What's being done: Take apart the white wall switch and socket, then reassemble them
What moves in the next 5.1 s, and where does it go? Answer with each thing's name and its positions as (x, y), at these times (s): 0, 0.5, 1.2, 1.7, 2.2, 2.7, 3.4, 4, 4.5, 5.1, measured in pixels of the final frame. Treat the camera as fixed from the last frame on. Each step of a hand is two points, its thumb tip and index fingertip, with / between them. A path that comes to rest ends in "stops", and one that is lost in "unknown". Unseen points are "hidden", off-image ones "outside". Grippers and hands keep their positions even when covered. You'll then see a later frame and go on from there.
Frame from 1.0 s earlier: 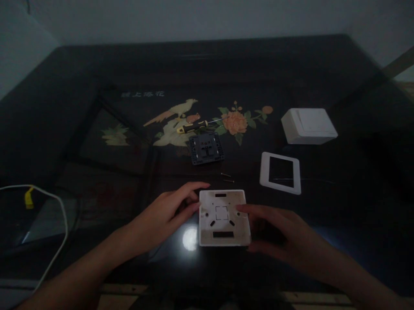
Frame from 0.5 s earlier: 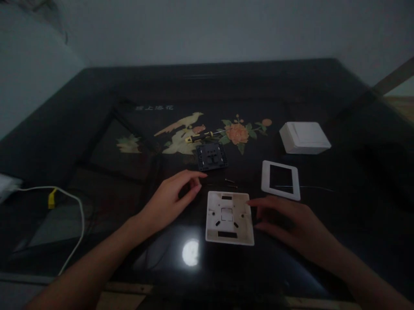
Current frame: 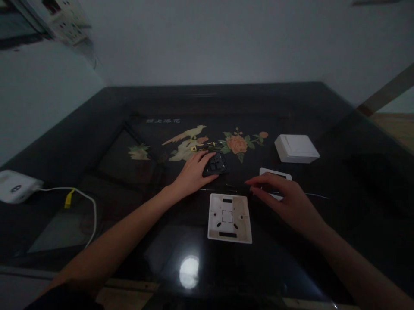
black and white socket module: (213, 164) (223, 181) (228, 200) (237, 190) (236, 190) (235, 191) (238, 210) (230, 217) stops
left hand: (216, 176)/(216, 155) (207, 163)/(228, 176) (218, 187)/(220, 203) (216, 179)/(218, 171) (225, 196)/(222, 166) (223, 194)/(221, 168) (229, 231)/(227, 176) (222, 243)/(226, 193) (220, 242)/(225, 193) (218, 239)/(226, 195)
right hand: (252, 187)/(245, 186) (260, 191)/(253, 177) (243, 211)/(238, 190) (249, 200)/(248, 182) (250, 200)/(248, 182) (247, 216)/(249, 173) (248, 232)/(244, 201) (241, 240)/(237, 212) (243, 238)/(235, 207) (246, 244)/(240, 196)

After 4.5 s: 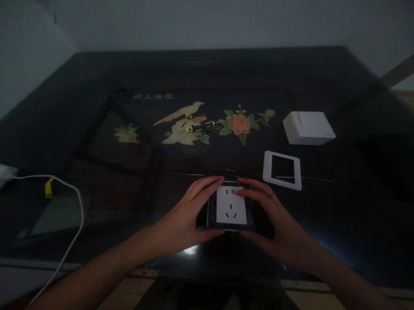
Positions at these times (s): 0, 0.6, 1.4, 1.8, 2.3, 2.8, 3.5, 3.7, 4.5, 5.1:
small metal screw: (231, 171) (231, 171) (231, 171) (231, 171) (231, 171) (231, 171) (231, 171) (231, 171) (243, 177) (257, 183)
left hand: (219, 231)/(227, 182) (217, 228)/(227, 183) (211, 198)/(215, 183) (211, 197)/(216, 183) (204, 192)/(212, 181) (220, 239)/(227, 185) (219, 231)/(226, 186) (218, 231)/(226, 188) (213, 203)/(222, 188) (222, 195)/(235, 186)
right hand: (244, 228)/(237, 196) (247, 233)/(243, 184) (249, 205)/(252, 212) (248, 206)/(251, 211) (255, 203)/(252, 198) (247, 236)/(240, 191) (248, 229)/(242, 189) (248, 231)/(241, 188) (230, 171)/(228, 169) (253, 181)/(251, 179)

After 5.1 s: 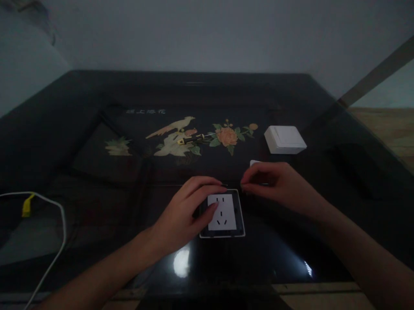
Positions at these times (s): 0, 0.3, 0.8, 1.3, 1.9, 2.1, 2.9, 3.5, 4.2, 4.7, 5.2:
small metal screw: (243, 189) (247, 195) (237, 203) (232, 205) (234, 208) stops
right hand: (239, 186)/(238, 185) (248, 199)/(243, 193) (242, 204)/(238, 208) (241, 208)/(233, 211) (239, 209)/(234, 212) (236, 210)/(236, 213) (239, 210)/(235, 210) (238, 210)/(238, 214) (237, 209)/(238, 213) (252, 195)/(248, 197) (207, 147)/(202, 142)

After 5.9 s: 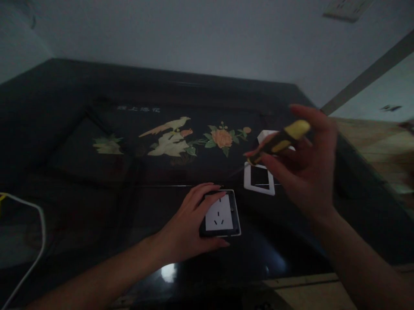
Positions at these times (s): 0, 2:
yellow and black screwdriver: (268, 147) (270, 207)
right hand: (259, 155)/(283, 110) (262, 212)/(251, 204)

